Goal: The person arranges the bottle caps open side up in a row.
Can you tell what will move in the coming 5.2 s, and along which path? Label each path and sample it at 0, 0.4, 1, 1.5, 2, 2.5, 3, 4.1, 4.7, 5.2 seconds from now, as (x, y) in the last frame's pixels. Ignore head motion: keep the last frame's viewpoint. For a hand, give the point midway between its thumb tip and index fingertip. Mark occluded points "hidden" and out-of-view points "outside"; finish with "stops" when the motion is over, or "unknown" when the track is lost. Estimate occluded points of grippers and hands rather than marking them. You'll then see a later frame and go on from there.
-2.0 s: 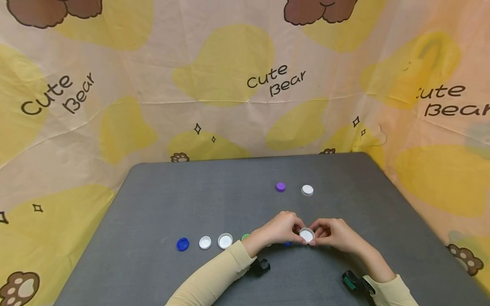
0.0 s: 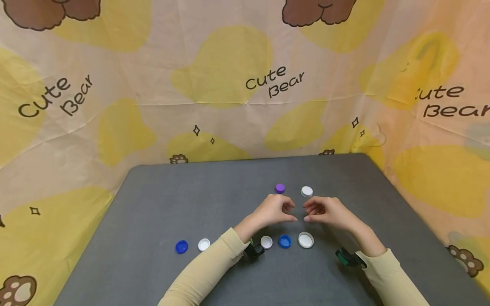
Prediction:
purple bottle cap: (279, 188) (279, 188) (279, 188) (281, 188) (280, 188) (282, 187) (287, 191) (294, 206) (302, 210) (309, 214)
left hand: (293, 215) (284, 198) (276, 190) (276, 190) (276, 191) (279, 190) (284, 193) (292, 208) (300, 214) (307, 218)
right hand: (302, 215) (291, 198) (283, 188) (280, 190) (278, 191) (280, 190) (285, 193) (292, 209) (300, 213) (308, 217)

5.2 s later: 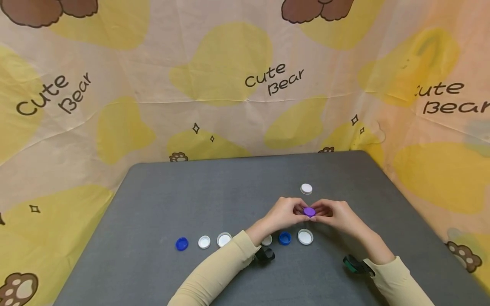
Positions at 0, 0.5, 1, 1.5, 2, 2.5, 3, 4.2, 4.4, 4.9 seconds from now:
purple bottle cap: (309, 212) (317, 215) (320, 217) (322, 218) (323, 220) (323, 221) (326, 226) (326, 235) stops
left hand: (307, 215) (314, 218) (318, 220) (319, 218) (321, 221) (321, 223) (324, 229) (323, 237) stops
right hand: (308, 215) (317, 217) (320, 219) (323, 218) (322, 220) (324, 220) (325, 230) (327, 239) stops

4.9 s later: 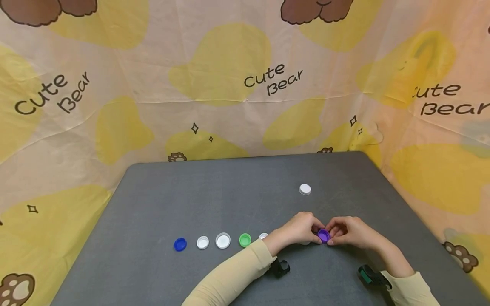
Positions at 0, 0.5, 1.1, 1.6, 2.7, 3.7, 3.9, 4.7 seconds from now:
white bottle cap with clear rim: (305, 190) (305, 190) (305, 190) (305, 190) (305, 190) (309, 188) (312, 189) (318, 198)
left hand: (321, 238) (316, 225) (307, 197) (301, 186) (299, 192) (305, 189) (307, 190) (313, 200)
right hand: (326, 239) (325, 224) (317, 200) (311, 190) (305, 192) (309, 190) (311, 191) (317, 201)

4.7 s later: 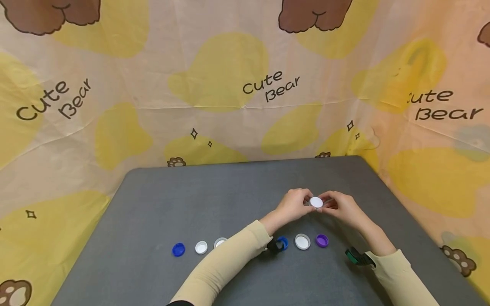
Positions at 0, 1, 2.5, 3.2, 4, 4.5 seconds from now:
white bottle cap with clear rim: (316, 202) (319, 215) (328, 222) (332, 221) (340, 229) (341, 234)
left hand: (312, 205) (315, 218) (328, 222) (331, 223) (338, 233) (338, 238)
right hand: (316, 206) (319, 218) (330, 222) (335, 222) (342, 232) (343, 236)

